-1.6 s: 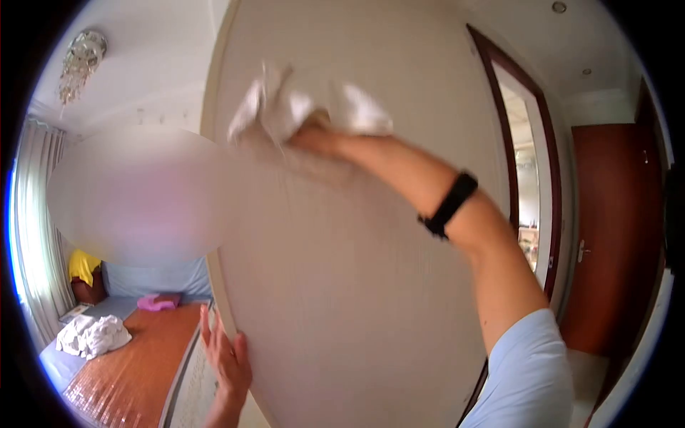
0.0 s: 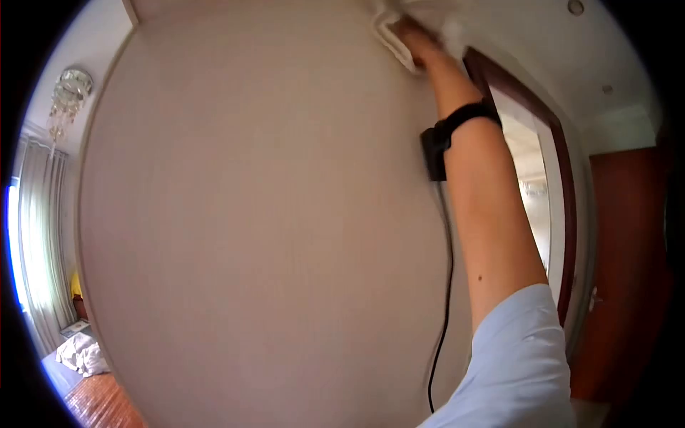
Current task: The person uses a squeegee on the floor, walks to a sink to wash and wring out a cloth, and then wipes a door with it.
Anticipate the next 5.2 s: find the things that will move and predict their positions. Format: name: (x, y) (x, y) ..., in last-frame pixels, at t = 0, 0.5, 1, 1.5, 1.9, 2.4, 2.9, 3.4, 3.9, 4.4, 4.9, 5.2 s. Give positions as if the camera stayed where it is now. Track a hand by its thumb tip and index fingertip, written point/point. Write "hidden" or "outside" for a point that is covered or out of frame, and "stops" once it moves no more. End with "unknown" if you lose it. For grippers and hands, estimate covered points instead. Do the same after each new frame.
white cloth with orange stripe: (412, 34) (473, 219) (536, 316) (456, 321) (435, 168) (267, 54) (446, 97) (436, 104) (269, 24) (411, 97) (412, 13) (113, 148)
right hand: (396, 30)/(406, 22) (464, 206)/(470, 180) (565, 273)/(552, 268) (431, 325)/(432, 296) (413, 163)/(408, 133) (249, 53)/(265, 21) (431, 90)/(436, 80) (409, 116)/(424, 106) (277, 45)/(285, 39) (396, 100)/(411, 84) outside (94, 184)/(100, 153)

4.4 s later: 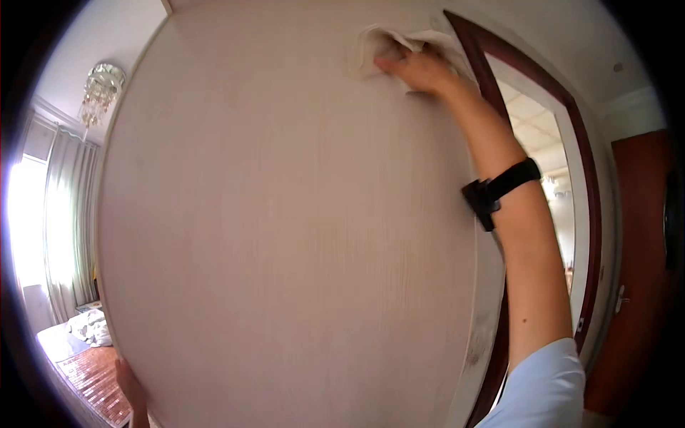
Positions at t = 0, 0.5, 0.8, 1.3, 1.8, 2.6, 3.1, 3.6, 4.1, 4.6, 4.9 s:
white cloth with orange stripe: (398, 51) outside (152, 94) (105, 170) (173, 119) (120, 109) outside outside outside (120, 318) outside
left hand: (129, 362)/(128, 355) (130, 366)/(124, 362) (123, 358)/(126, 362) (137, 362)/(130, 351) (129, 359)/(117, 332) (128, 357)/(117, 330) outside unknown
right hand: (382, 52)/(399, 44) outside (132, 120)/(140, 101) (106, 194)/(106, 165) (166, 155)/(176, 120) (110, 114)/(126, 95) (151, 426)/(153, 420) (172, 337)/(173, 326) outside (168, 365)/(142, 342) outside

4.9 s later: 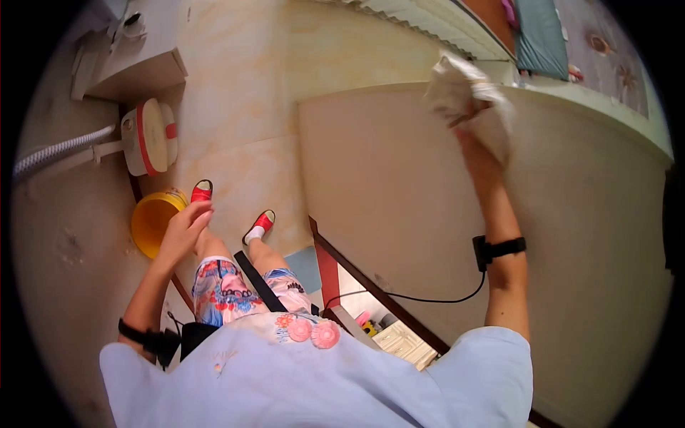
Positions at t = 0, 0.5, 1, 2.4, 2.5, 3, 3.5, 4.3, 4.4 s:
white cloth with orange stripe: (471, 102) (329, 106) (516, 109) (342, 204) (336, 213) (360, 276) (372, 284) (431, 273) (432, 275)
left hand: (208, 215)/(210, 206) (181, 297)/(183, 296) (182, 241)/(184, 234) (246, 209)/(253, 198) (262, 200)/(270, 194) (298, 232)/(302, 231) (382, 211)/(369, 208) (467, 269)/(480, 260) (462, 260)/(475, 236)
right hand: (462, 114)/(474, 95) (311, 106)/(313, 93) (502, 136)/(506, 124) (370, 222)/(354, 219) (385, 225)/(366, 211) (425, 287)/(389, 253) (405, 293)/(388, 267) (451, 284)/(449, 264) (470, 288)/(466, 271)

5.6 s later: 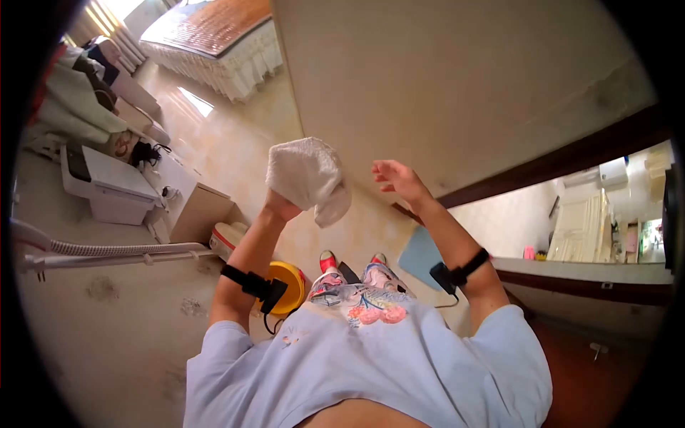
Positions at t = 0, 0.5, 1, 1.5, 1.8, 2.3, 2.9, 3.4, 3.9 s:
white cloth with orange stripe: (308, 179) (327, 199) (346, 186) (368, 180) (369, 144) (321, 119) (605, 40) (510, 101) (562, 68)
left hand: (293, 156)/(316, 149) (311, 177)/(331, 167) (322, 180)/(338, 167) (303, 163)/(303, 157) (261, 86)/(268, 96) (334, 87)/(353, 82) unknown
right hand: (379, 164)/(374, 166) (371, 200)/(354, 216) (411, 186)/(399, 182) (443, 168)/(444, 155) (479, 112)/(470, 115) (472, 174)/(471, 169) (523, 250)/(525, 243) (501, 248)/(502, 240) (495, 249)/(496, 240)

